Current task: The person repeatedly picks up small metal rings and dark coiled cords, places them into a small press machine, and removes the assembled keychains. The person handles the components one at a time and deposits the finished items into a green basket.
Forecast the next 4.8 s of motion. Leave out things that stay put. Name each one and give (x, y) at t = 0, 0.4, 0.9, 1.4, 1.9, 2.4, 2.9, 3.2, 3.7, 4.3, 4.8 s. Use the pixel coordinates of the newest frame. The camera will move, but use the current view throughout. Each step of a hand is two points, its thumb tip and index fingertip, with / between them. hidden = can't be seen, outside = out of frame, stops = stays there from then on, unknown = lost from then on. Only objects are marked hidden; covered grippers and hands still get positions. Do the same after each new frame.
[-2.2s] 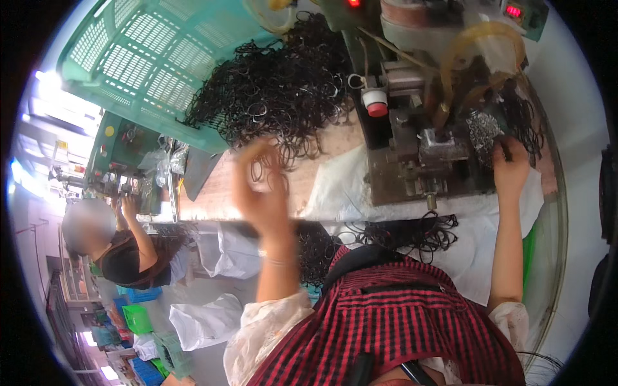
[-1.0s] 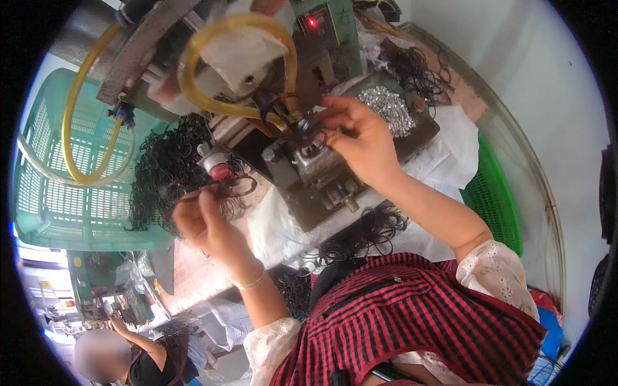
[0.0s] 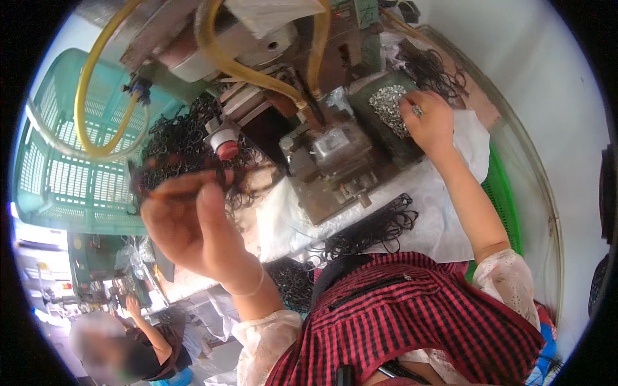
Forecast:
dark eyeglass frame: (205, 181) (233, 172) (236, 217) (288, 160) (290, 152) (284, 151) (274, 150) (313, 105) (356, 84) (356, 84) (323, 99)
left hand: (196, 182)/(180, 174) (215, 174)/(209, 172) (211, 212)/(201, 184) (284, 166)/(278, 162) (281, 156)/(275, 161) (406, 177)/(399, 169) (296, 159)/(281, 165) (320, 133)/(312, 123) (334, 169)/(314, 154) (225, 216)/(221, 211) (203, 207)/(202, 211)
right hand: (405, 104)/(409, 99) (339, 129)/(331, 107) (341, 152)/(331, 107) (322, 171)/(322, 155) (322, 166)/(326, 159) (409, 106)/(410, 100) (413, 121)/(416, 114) (407, 102)/(410, 95) (413, 101)/(412, 93) (435, 120)/(433, 112) (360, 115)/(359, 94)

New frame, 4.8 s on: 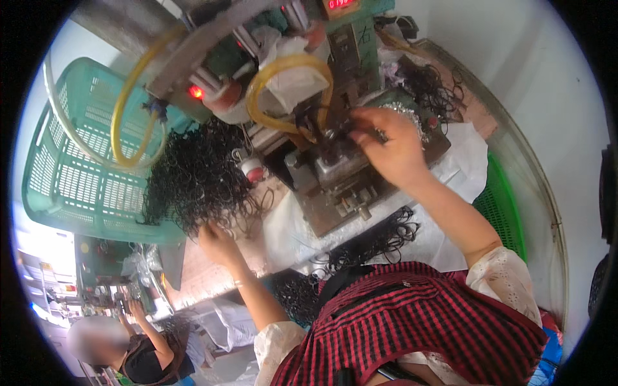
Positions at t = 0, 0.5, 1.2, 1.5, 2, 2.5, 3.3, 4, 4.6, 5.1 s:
dark eyeglass frame: (323, 121) (319, 161) hidden hidden hidden hidden hidden hidden hidden hidden
dark eyeglass frame: hidden (208, 182) (320, 125) (317, 124) (317, 124) (317, 124) hidden hidden hidden hidden
dark eyeglass frame: hidden hidden hidden hidden hidden (258, 224) (227, 203) (320, 109) (318, 122) (318, 122)
left hand: (211, 221)/(211, 225) (205, 189)/(195, 182) (323, 145)/(311, 140) (272, 197)/(268, 192) (251, 211)/(249, 216) (254, 220)/(248, 235) (223, 206)/(206, 196) (329, 143)/(315, 146) (203, 188)/(196, 183) (230, 210)/(233, 195)
right hand: (358, 135)/(356, 115) (331, 157)/(332, 125) (397, 126)/(398, 119) (382, 126)/(384, 121) (390, 125)/(387, 119) (381, 140)/(371, 119) (337, 171)/(332, 120) (405, 129)/(402, 118) (395, 123)/(393, 115) (444, 149)/(442, 142)

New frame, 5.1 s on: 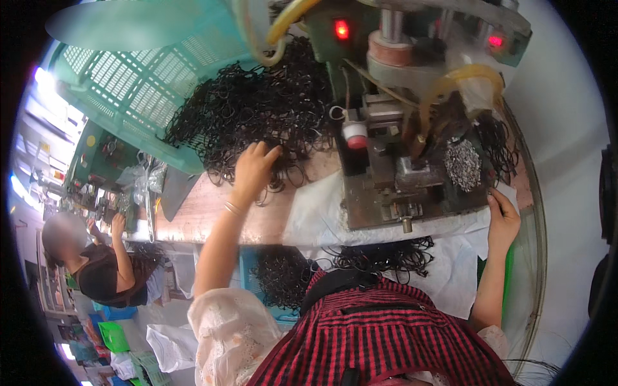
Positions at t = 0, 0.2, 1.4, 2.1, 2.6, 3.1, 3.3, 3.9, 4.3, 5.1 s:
dark eyeglass frame: hidden hidden (388, 122) (437, 125) (437, 125) (406, 121) (400, 162) hidden hidden hidden
dark eyeglass frame: hidden hidden hidden hidden hidden (277, 155) (285, 140) (266, 142) (292, 147) (304, 163)
left hand: (267, 162)/(277, 149) (261, 140)/(266, 128) (416, 146)/(409, 140) (264, 139)/(257, 132) (254, 134)/(247, 138) (273, 146)/(267, 145) (297, 137)/(289, 126) (313, 139)/(314, 116) (294, 155)/(299, 146) (320, 165)/(311, 153)
right hand: (490, 199)/(491, 193) (446, 172)/(451, 152) (461, 157)/(463, 151) (473, 155)/(474, 149) (488, 186)/(489, 178) (423, 158)/(433, 133) (421, 154)/(432, 124) (460, 162)/(460, 152) (473, 156)/(474, 151) (471, 130)/(467, 126)

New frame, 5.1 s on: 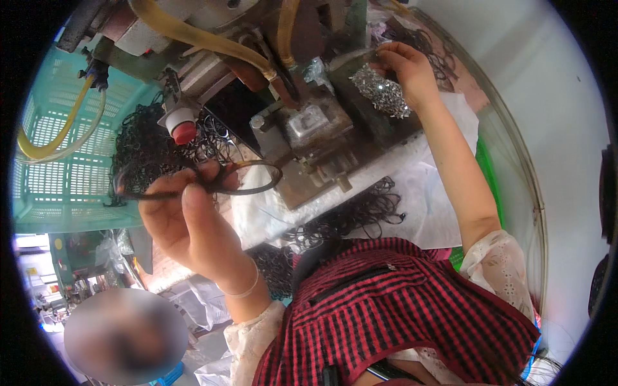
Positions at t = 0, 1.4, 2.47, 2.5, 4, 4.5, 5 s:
dark eyeglass frame: (198, 181) (224, 185) (347, 230) (347, 230) hidden hidden (226, 211)
bunch of dark eyeglass frames: (350, 214) (350, 214) (258, 271) (258, 268) (286, 259) hidden hidden
left hand: (187, 190)/(177, 181) (218, 190)/(220, 187) (240, 273)/(249, 269) (237, 274)/(246, 270) (264, 253)/(267, 244) (243, 259)/(246, 256) (228, 226)/(220, 228)
right hand: (381, 52)/(375, 50) (386, 119)/(379, 88) (271, 296)/(254, 278) (267, 308)/(247, 293) (370, 246)/(364, 234) (385, 222)/(382, 212) (418, 121)/(423, 108)

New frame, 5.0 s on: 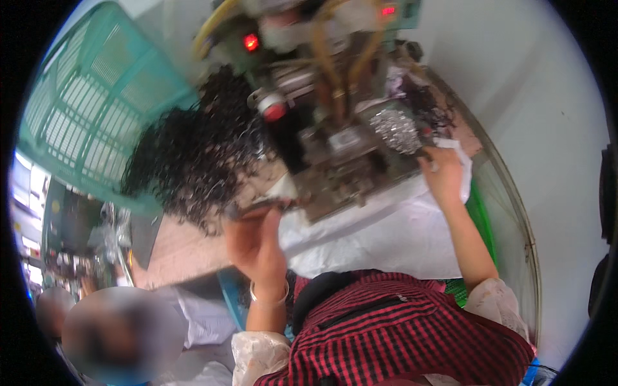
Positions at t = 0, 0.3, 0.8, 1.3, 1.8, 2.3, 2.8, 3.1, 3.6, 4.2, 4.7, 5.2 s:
dark eyeglass frame: (259, 207) (316, 127) (331, 103) (363, 100) (363, 100) (338, 109) hidden hidden hidden hidden hidden hidden
dark eyeglass frame: hidden hidden hidden hidden hidden (252, 178) (274, 139) (331, 114) (362, 93) (362, 93) (362, 93) (341, 149)
dark eyeglass frame: hidden hidden hidden hidden hidden hidden hidden hidden hidden hidden (230, 182) (239, 127)
left hand: (268, 211)/(261, 210) (330, 129)/(325, 127) (342, 118)/(334, 108) (179, 197)/(175, 189) (203, 176)/(198, 180) (237, 179)/(236, 178) (248, 155)/(238, 136) (338, 128)/(329, 125) (356, 126)/(345, 118) (213, 194)/(221, 201) (224, 176)/(221, 170) (234, 140)/(231, 133)
right hand: (424, 161)/(428, 150) (402, 145)/(406, 138) (400, 134)/(398, 127) (418, 132)/(415, 124) (430, 149)/(428, 142) (355, 139)/(359, 115) (360, 158)/(355, 127) (401, 139)/(403, 127) (406, 126)/(405, 120) (409, 132)/(407, 123) (380, 141)/(379, 120) (348, 135)/(353, 110)

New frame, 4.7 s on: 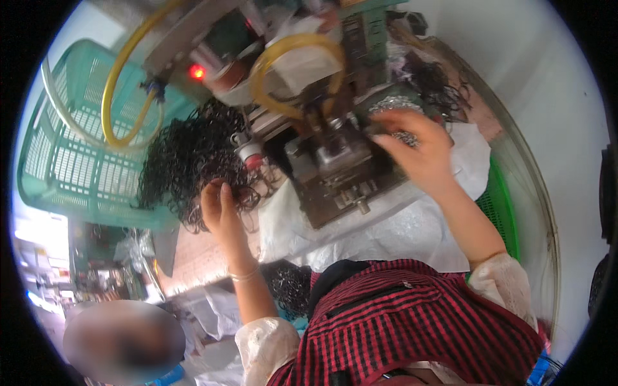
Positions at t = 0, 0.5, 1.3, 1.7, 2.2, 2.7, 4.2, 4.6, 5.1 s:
dark eyeglass frame: (323, 104) (330, 161) (358, 242) stops
dark eyeglass frame: (232, 191) (216, 157) (348, 98) (341, 101) (341, 101) (327, 106) hidden hidden hidden
dark eyeglass frame: hidden hidden hidden hidden hidden (230, 179) (249, 177) (230, 186) (292, 164)
left hand: (224, 187)/(222, 181) (211, 173)/(207, 167) (339, 125)/(329, 121) (206, 224)/(197, 216) (214, 184)/(209, 187) (221, 170)/(222, 176) (232, 179)/(229, 179) (201, 184)/(202, 173) (287, 163)/(271, 167)
right hand: (381, 140)/(379, 117) (342, 138)/(347, 108) (416, 119)/(420, 113) (425, 122)/(424, 112) (422, 126)/(422, 116) (354, 132)/(355, 110) (365, 129)/(362, 120) (341, 144)/(346, 116) (377, 140)/(371, 118)

